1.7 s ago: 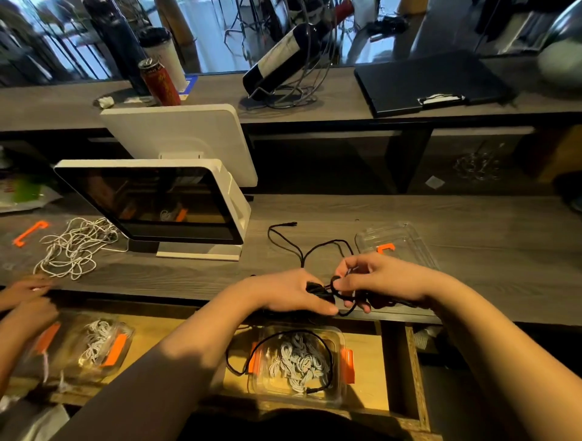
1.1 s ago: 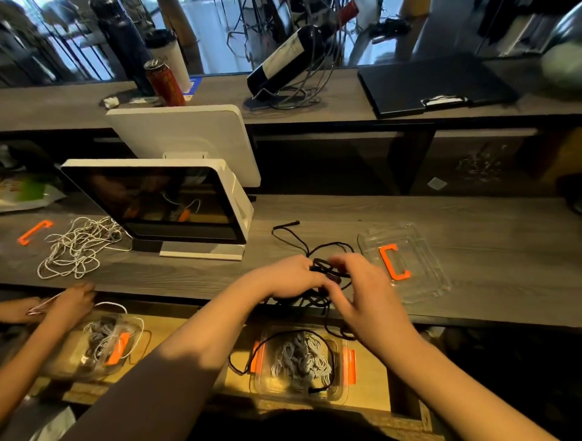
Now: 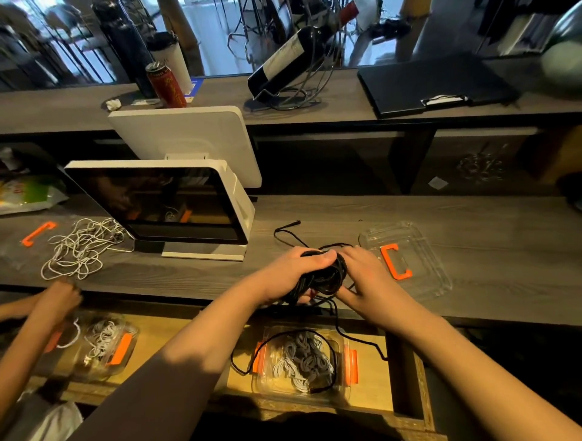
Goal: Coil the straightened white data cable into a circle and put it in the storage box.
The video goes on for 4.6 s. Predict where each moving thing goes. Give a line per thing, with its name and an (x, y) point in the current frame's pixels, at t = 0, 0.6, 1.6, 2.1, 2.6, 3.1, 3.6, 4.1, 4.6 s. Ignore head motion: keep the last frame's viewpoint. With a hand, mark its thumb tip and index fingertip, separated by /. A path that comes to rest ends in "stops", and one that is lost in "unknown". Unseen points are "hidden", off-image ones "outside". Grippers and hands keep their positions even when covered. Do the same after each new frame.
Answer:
long black data cable with angled plug: (323, 275) (318, 251) (285, 223) (311, 223) (344, 278) (299, 240) (261, 219) (239, 226) (254, 233)
left hand: (336, 253)/(335, 270) (340, 271)/(330, 261) (281, 202)/(277, 214) (324, 208)/(316, 222) (353, 234)/(368, 295) (309, 206)/(332, 223) (251, 189)/(278, 192) (226, 191)/(253, 201) (249, 199)/(262, 210)
right hand: (328, 284)/(320, 259) (348, 251)/(337, 270) (328, 286)/(329, 304) (338, 270)/(330, 263) (351, 237)/(372, 240) (357, 241)/(348, 256) (359, 252)/(363, 267) (392, 216)/(386, 240) (387, 165)/(371, 168)

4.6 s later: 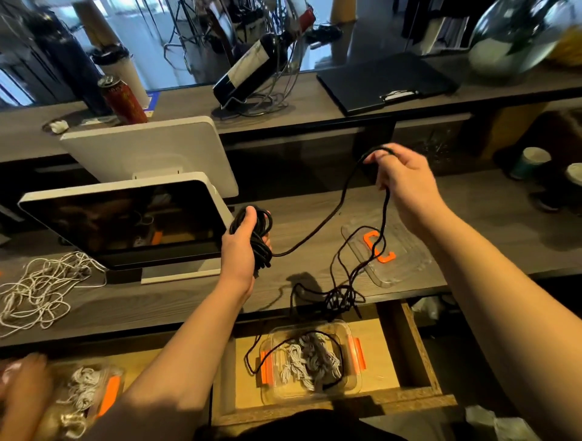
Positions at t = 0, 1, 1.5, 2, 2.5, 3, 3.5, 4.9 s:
long black data cable with angled plug: (259, 238) (318, 234) (294, 204) (284, 218) (279, 196) (268, 204) (287, 242) (307, 253)
thin black data cable: (338, 298) (338, 298) (347, 274) (369, 289) (365, 307) stops
left hand: (250, 206)/(258, 216) (332, 238)/(328, 228) (319, 193)/(308, 207) (305, 205)/(298, 217) (270, 156)/(304, 164) (264, 182)/(268, 190) (310, 200)/(315, 215) (289, 214)/(321, 213)
right hand: (377, 156)/(364, 161) (327, 226)/(320, 230) (353, 229)/(355, 232) (359, 227)/(361, 228) (331, 187)/(317, 192) (286, 258)/(289, 269) (302, 230)/(318, 229) (314, 225)/(297, 244)

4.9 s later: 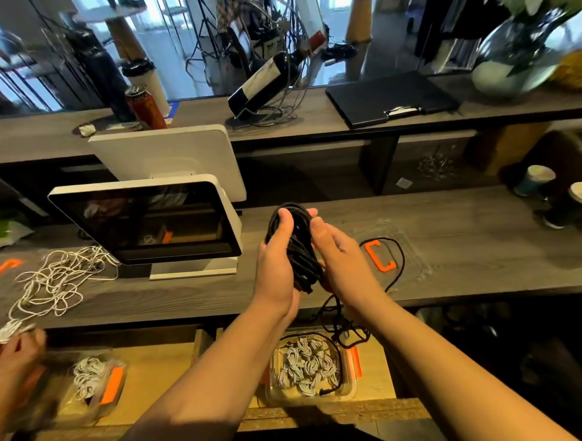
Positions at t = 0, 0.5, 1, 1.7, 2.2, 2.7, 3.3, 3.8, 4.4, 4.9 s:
long black data cable with angled plug: (301, 247) (322, 239) (313, 246) (302, 211) (315, 219) (315, 231) (289, 226) (298, 226) (311, 240) (304, 222)
left hand: (286, 211)/(316, 212) (307, 211)/(325, 218) (340, 231)/(316, 237) (281, 190)/(292, 205) (303, 197)/(298, 209) (317, 187)/(319, 214) (288, 198)/(291, 206) (291, 202)/(288, 216) (311, 210)/(306, 227) (285, 203)/(287, 216)
right hand: (308, 221)/(293, 240) (302, 260)/(301, 250) (304, 273)/(305, 259) (325, 237)/(321, 260) (312, 239)/(310, 247) (311, 199)/(314, 206) (360, 254)/(367, 269) (353, 247)/(369, 235) (314, 226)/(309, 232) (277, 271)/(287, 291)

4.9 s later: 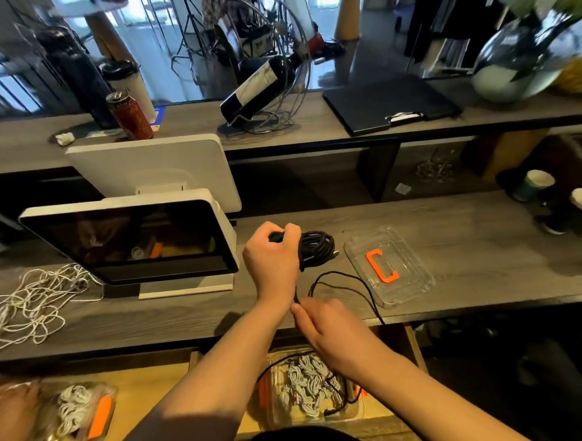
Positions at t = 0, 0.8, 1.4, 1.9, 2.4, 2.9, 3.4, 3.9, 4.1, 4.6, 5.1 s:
long black data cable with angled plug: (313, 248) (323, 285) (312, 264) (311, 284) (321, 307) (336, 317) (341, 324) (339, 295) (346, 290) (340, 287) (329, 273)
left hand: (290, 227)/(293, 242) (328, 246)/(321, 269) (295, 236)/(292, 255) (302, 247)/(297, 282) (302, 257)/(316, 286) (311, 268)/(318, 286) (312, 265)/(329, 282) (175, 359)/(168, 354) (335, 273)/(347, 280) (328, 279)/(343, 272) (338, 276)/(330, 251)
right hand: (285, 306)/(297, 328) (327, 269)/(328, 281) (306, 311)/(300, 301) (305, 316)/(286, 304) (317, 274)/(313, 293) (342, 260)/(331, 274) (336, 269)/(331, 247) (349, 260)/(348, 235) (361, 259)/(365, 228) (360, 267)/(363, 232) (356, 268)/(353, 243)

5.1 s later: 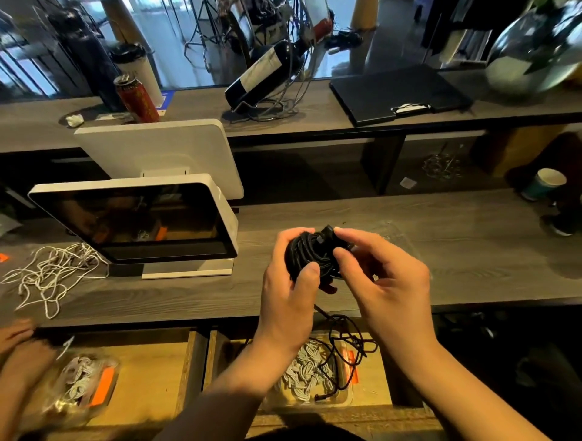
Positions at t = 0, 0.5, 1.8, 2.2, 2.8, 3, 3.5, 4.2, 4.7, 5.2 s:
long black data cable with angled plug: (313, 255) (306, 257) (291, 269) (274, 242) (296, 264) (296, 262) (286, 246) (275, 243) (292, 326) (298, 379)
left hand: (320, 257)/(317, 234) (308, 257)/(313, 233) (298, 268)/(296, 251) (261, 243)/(272, 229) unknown
right hand: (339, 251)/(337, 227) (326, 261)/(312, 241) (293, 267)/(284, 263) (277, 239)/(262, 228) (290, 253)/(289, 251) (287, 251)/(287, 247) (289, 237)/(278, 229) (286, 222)/(283, 212) (298, 324)/(299, 317) (308, 368)/(316, 358)

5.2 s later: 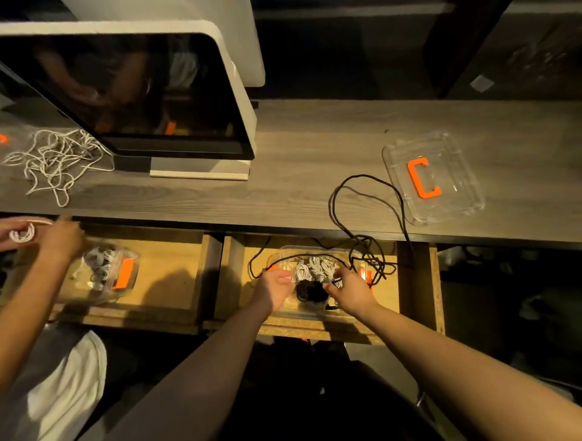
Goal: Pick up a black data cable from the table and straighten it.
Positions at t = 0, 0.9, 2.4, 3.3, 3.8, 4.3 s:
thin black data cable: (366, 252) (325, 225) (464, 239) outside hidden outside
left hand: (283, 289)/(285, 279) (273, 276)/(272, 267) (387, 122)/(383, 146) (415, 96)/(447, 99) (403, 67)/(417, 58) (450, 70)/(463, 140)
right hand: (324, 284)/(333, 274) (302, 263)/(304, 250) (412, 126)/(421, 135) (419, 144)/(398, 190) (395, 188)/(389, 218) (416, 168)/(404, 170)

